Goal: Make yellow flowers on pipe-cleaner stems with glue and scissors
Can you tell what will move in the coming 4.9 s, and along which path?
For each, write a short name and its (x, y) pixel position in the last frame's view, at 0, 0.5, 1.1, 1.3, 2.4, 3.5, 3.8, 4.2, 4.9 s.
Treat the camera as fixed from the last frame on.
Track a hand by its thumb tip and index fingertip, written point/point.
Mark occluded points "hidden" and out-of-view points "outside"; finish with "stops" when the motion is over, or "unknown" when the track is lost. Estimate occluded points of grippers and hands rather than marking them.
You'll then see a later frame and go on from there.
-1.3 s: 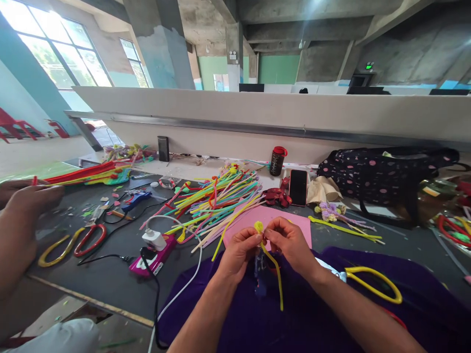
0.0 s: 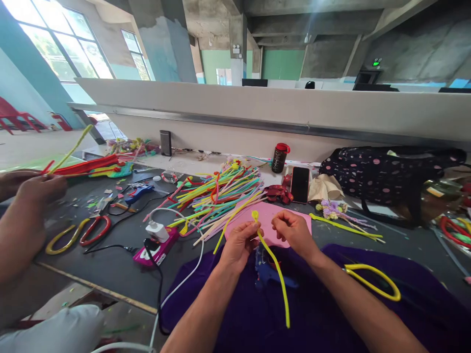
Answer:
yellow pipe-cleaner flower with stem: (275, 262) (275, 252) (270, 252) (254, 262) (247, 268) (259, 275) (258, 270) (262, 268) (254, 261)
left hand: (259, 226)/(260, 228) (259, 226)/(258, 226) (259, 226)/(258, 230) (259, 228)/(257, 233) (267, 233)/(261, 237) (256, 225)/(260, 231) (261, 228)/(262, 235) (263, 230)/(263, 237) (257, 224)/(257, 229)
right hand: (275, 222)/(275, 228) (267, 230)/(265, 233) (274, 224)/(273, 230) (280, 220)/(279, 229) (268, 230)/(262, 225) (268, 226)/(265, 227) (267, 227)/(267, 231) (266, 229)/(267, 231) (290, 214)/(288, 215)

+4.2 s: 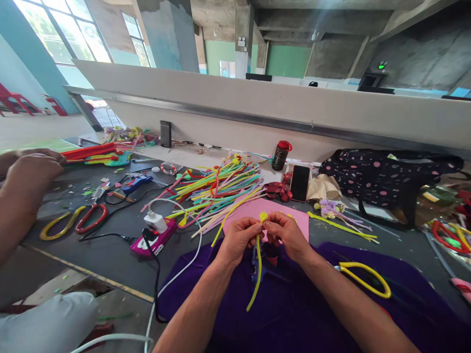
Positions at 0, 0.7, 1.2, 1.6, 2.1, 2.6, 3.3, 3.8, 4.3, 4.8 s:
yellow pipe-cleaner flower with stem: (260, 261) (252, 254) (252, 255) (251, 255) (250, 250) (252, 253) (246, 280) (274, 265) (276, 265) (278, 266)
blue hot glue gun: (263, 267) (263, 267) (263, 267) (261, 266) (267, 257) (301, 243) (300, 240) (320, 244) (310, 256) (309, 254)
left hand: (262, 224)/(262, 231) (257, 217)/(256, 223) (256, 220)/(256, 227) (255, 219)/(255, 226) (252, 218)/(251, 223) (252, 218)/(252, 223) (254, 239)/(252, 243) (273, 225)/(273, 231) (273, 228)/(275, 234) (276, 231)/(279, 236)
right hand: (265, 223)/(266, 226) (290, 209)/(288, 210) (279, 241)/(278, 245) (273, 284)/(268, 259) (278, 274)/(274, 256) (309, 254)/(295, 244) (294, 251)/(287, 244) (315, 257)/(299, 246) (309, 273)/(296, 258) (308, 270)/(298, 268)

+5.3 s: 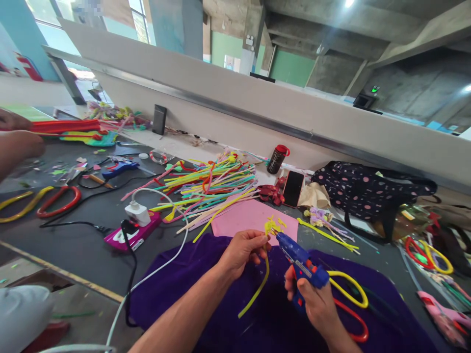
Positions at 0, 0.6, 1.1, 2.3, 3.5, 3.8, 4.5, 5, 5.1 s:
yellow pipe-cleaner flower with stem: (267, 274) (268, 274) (266, 274) (266, 274) (265, 275) (258, 262) (248, 266) (252, 267) (253, 267)
blue hot glue gun: (302, 263) (301, 262) (298, 266) (296, 266) (297, 266) (298, 274) (254, 262) (260, 270) (260, 270)
left hand: (269, 238)/(270, 243) (270, 239)/(270, 245) (267, 238)/(270, 242) (267, 237)/(269, 243) (268, 238)/(269, 244) (258, 227)/(259, 231) (254, 227)/(256, 229) (258, 231)/(260, 234) (258, 231)/(260, 234)
right hand: (296, 279)/(287, 280) (293, 278)/(287, 285) (290, 281)/(286, 288) (288, 283)/(286, 292) (289, 282)/(283, 286) (288, 292)/(286, 288) (265, 270)/(267, 256) (276, 233)/(275, 234) (275, 233)/(274, 234)

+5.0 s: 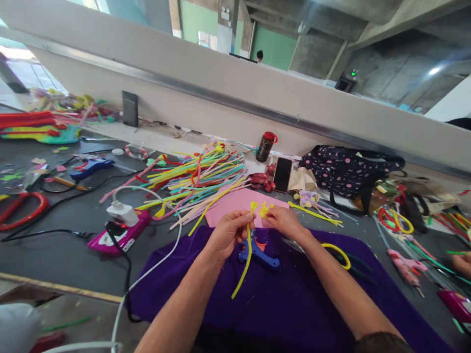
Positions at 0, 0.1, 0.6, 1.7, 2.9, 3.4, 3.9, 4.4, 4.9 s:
yellow pipe-cleaner flower with stem: (249, 251) (250, 251) (250, 252) (257, 254) (255, 261) (251, 264) (240, 256) stops
small yellow petal piece: hidden (265, 212) (270, 211) (258, 217) (262, 222) (260, 220) (274, 215) (268, 221) hidden
left hand: (252, 217)/(254, 220) (253, 217)/(255, 220) (254, 218)/(255, 221) (255, 218)/(256, 223) (260, 222)/(258, 230) (257, 221)/(254, 232) (262, 226)/(260, 233) (264, 230)/(262, 236) (263, 231)/(262, 236)
right hand: (269, 217)/(267, 219) (268, 218)/(267, 219) (275, 210)/(272, 210) (261, 222)/(260, 221) (265, 220)/(262, 225) (264, 224)/(263, 223) (277, 215)/(275, 219) (272, 221)/(271, 223) (272, 223)/(270, 225)

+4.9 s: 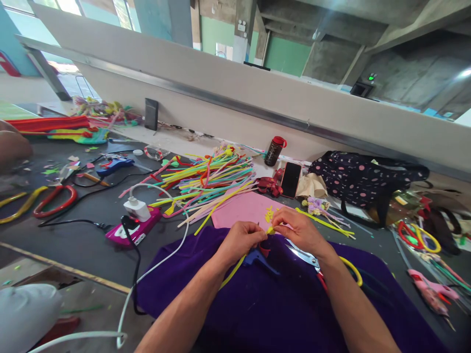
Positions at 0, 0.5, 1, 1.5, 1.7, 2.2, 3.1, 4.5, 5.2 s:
yellow pipe-cleaner flower with stem: (242, 260) (242, 260) (242, 260) (242, 258) (241, 255) (242, 256) (243, 254) (268, 252) (271, 252)
left hand: (268, 235)/(267, 241) (266, 235)/(265, 242) (267, 235)/(265, 242) (267, 234)/(264, 240) (266, 233)/(263, 239) (267, 237)/(265, 243) (267, 232)/(264, 238) (260, 226)/(262, 226) (257, 226)/(260, 212)
right hand: (276, 228)/(275, 230) (275, 227)/(273, 229) (275, 228)/(272, 231) (276, 226)/(270, 227) (283, 221)/(273, 215) (273, 242)/(266, 228) (272, 239)/(267, 221) (259, 230)/(261, 238) (262, 233)/(264, 240)

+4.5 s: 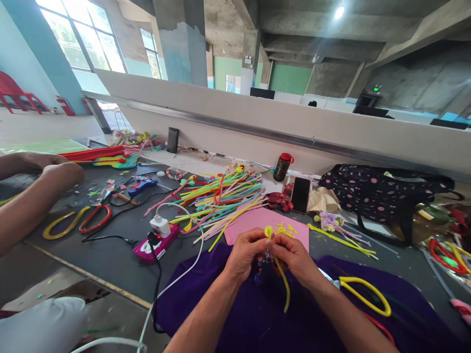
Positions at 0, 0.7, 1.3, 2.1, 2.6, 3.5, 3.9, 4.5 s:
yellow pipe-cleaner flower with stem: (281, 269) (284, 269) (281, 262) (266, 279) (264, 274) (263, 273) (263, 273) (270, 266)
left hand: (273, 242)/(275, 242) (270, 241)/(271, 227) (268, 235)/(267, 239) (275, 246)/(270, 247) (275, 243)/(270, 245) (277, 244)/(272, 246) (277, 245)/(272, 247) (269, 236)/(267, 239)
right hand: (272, 246)/(274, 254) (275, 249)/(277, 256) (281, 242)/(277, 244) (286, 238)/(282, 235) (281, 241)/(286, 244) (279, 238)/(277, 242) (277, 239)/(276, 243) (276, 243)/(272, 242)

